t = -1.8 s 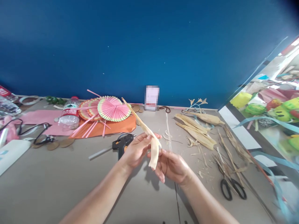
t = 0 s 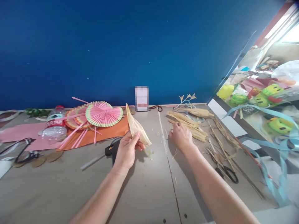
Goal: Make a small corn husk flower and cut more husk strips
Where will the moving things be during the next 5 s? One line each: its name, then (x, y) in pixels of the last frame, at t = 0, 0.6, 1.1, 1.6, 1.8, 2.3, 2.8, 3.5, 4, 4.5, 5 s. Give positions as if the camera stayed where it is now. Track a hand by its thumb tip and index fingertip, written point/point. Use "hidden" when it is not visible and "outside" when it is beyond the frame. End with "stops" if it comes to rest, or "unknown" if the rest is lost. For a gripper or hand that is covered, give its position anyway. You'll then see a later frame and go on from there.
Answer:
pale corn husk: (136, 128) (144, 131) (144, 137) (143, 136) (139, 133) (136, 129) (138, 132) (136, 133) stops
black-handled scissors: (221, 166) (221, 166) (223, 173) (205, 159) (171, 151) (159, 152) (163, 156) stops
left hand: (140, 133)/(141, 139) (151, 142)/(150, 143) (147, 137)/(148, 140) (148, 138)/(148, 137) (143, 134)/(143, 133) (140, 131)/(140, 130) (141, 132)/(142, 133) stops
right hand: (168, 133)/(169, 129) (187, 144)/(186, 141) (225, 177)/(229, 176) (207, 167)/(206, 163) (172, 157)/(173, 158) (162, 160)/(163, 156) (166, 166)/(168, 160) stops

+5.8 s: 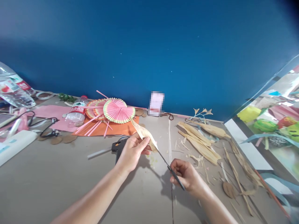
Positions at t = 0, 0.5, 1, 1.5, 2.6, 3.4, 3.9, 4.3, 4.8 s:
pale corn husk: (144, 133) (144, 134) (144, 133) (143, 134) (145, 135) (144, 133) (142, 139) (143, 141) (146, 142)
left hand: (151, 138)/(151, 139) (151, 139)/(150, 140) (152, 141)/(151, 143) (153, 142)/(151, 143) (155, 145)/(154, 146) (150, 141)/(148, 142) (152, 143)/(150, 143) (152, 143)/(151, 143) (154, 143)/(152, 143)

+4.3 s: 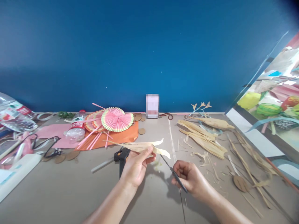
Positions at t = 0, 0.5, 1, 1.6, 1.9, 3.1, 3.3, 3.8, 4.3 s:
pale corn husk: (143, 147) (145, 148) (157, 142) (163, 146) stops
black-handled scissors: (171, 169) (171, 170) (176, 165) (175, 166) (176, 167) (178, 169) stops
left hand: (152, 148)/(151, 148) (153, 148)/(152, 148) (163, 160)/(159, 168) (156, 145)/(156, 147) (156, 146)/(155, 149) (159, 149)/(157, 154) (160, 150)/(157, 155) (160, 149)/(159, 155) (162, 151)/(160, 158)
right hand: (170, 184)/(176, 178) (169, 185)/(176, 179) (173, 180)/(180, 174) (174, 181)/(180, 174) (174, 182)/(179, 175) (177, 182)/(184, 178) (177, 182)/(183, 179) (175, 184)/(181, 179) (174, 184)/(181, 180)

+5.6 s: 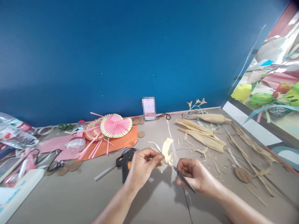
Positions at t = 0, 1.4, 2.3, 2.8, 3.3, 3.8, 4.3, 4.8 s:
pale corn husk: (167, 151) (173, 161) (169, 155) (151, 148) (146, 145) (146, 144) (144, 143) (143, 142)
black-handled scissors: (177, 170) (193, 147) (191, 160) (173, 166) (172, 171) stops
left hand: (164, 155)/(162, 162) (166, 162)/(165, 154) (169, 159)/(170, 165) (153, 149)/(152, 150) (147, 145)/(145, 146) (148, 145)/(146, 143) (147, 145)/(146, 142) (148, 146)/(146, 145)
right hand: (175, 183)/(182, 177) (187, 162)/(184, 156) (178, 167)/(184, 163) (173, 180)/(175, 174) (173, 187)/(178, 182) (172, 186)/(180, 182) stops

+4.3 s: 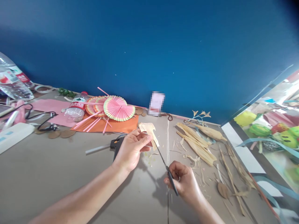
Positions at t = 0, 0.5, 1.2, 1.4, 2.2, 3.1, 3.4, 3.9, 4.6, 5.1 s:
pale corn husk: (149, 133) (148, 132) (149, 131) (149, 132) (150, 133) (153, 134) (154, 134) (155, 135) (158, 143) (162, 138)
black-handled scissors: (167, 167) (167, 167) (167, 167) (167, 167) (168, 168) (169, 167) (170, 167) (171, 167) (175, 172) (176, 166)
left hand: (153, 136)/(151, 133) (153, 137)/(150, 135) (156, 141)/(151, 141) (156, 142)/(152, 141) (157, 144)/(153, 147) (156, 143)/(154, 143) (157, 144)/(155, 144) (157, 146)/(156, 145) (156, 155)/(156, 155) (161, 148)/(157, 150)
right hand: (161, 180)/(172, 179) (161, 179)/(171, 179) (161, 181)/(170, 178) (161, 181)/(171, 178) (162, 180)/(172, 179) (165, 182)/(173, 178) (165, 182)/(173, 178) (168, 182)/(176, 178) (174, 186)/(181, 182) (172, 179)/(180, 175)

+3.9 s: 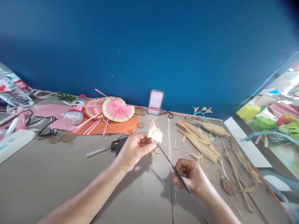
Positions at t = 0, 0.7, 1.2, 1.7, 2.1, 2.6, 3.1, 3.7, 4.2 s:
pale corn husk: (155, 134) (158, 142) (163, 137) (164, 136) (163, 137) (164, 136) (178, 137) stops
black-handled scissors: (173, 167) (177, 172) (178, 165) (178, 162) (177, 162) (177, 161) (182, 149) (178, 139) (176, 143)
small cut corn husk piece: hidden hidden hidden hidden hidden hidden (157, 134) (165, 144) (164, 143)
left hand: (157, 146)/(156, 145) (156, 156)/(156, 155) (161, 148)/(157, 150) (162, 140)/(159, 146) (162, 142)/(158, 146) (162, 140)/(160, 143) (159, 136)/(159, 137) (169, 146)/(164, 150) (165, 142)/(162, 147)
right hand: (170, 182)/(179, 177) (177, 186)/(184, 181) (174, 179)/(183, 174) (174, 172)/(182, 171) (174, 172)/(180, 171) (175, 170)/(180, 170) (177, 155)/(181, 157) (167, 147)/(175, 142) (167, 151)/(174, 148)

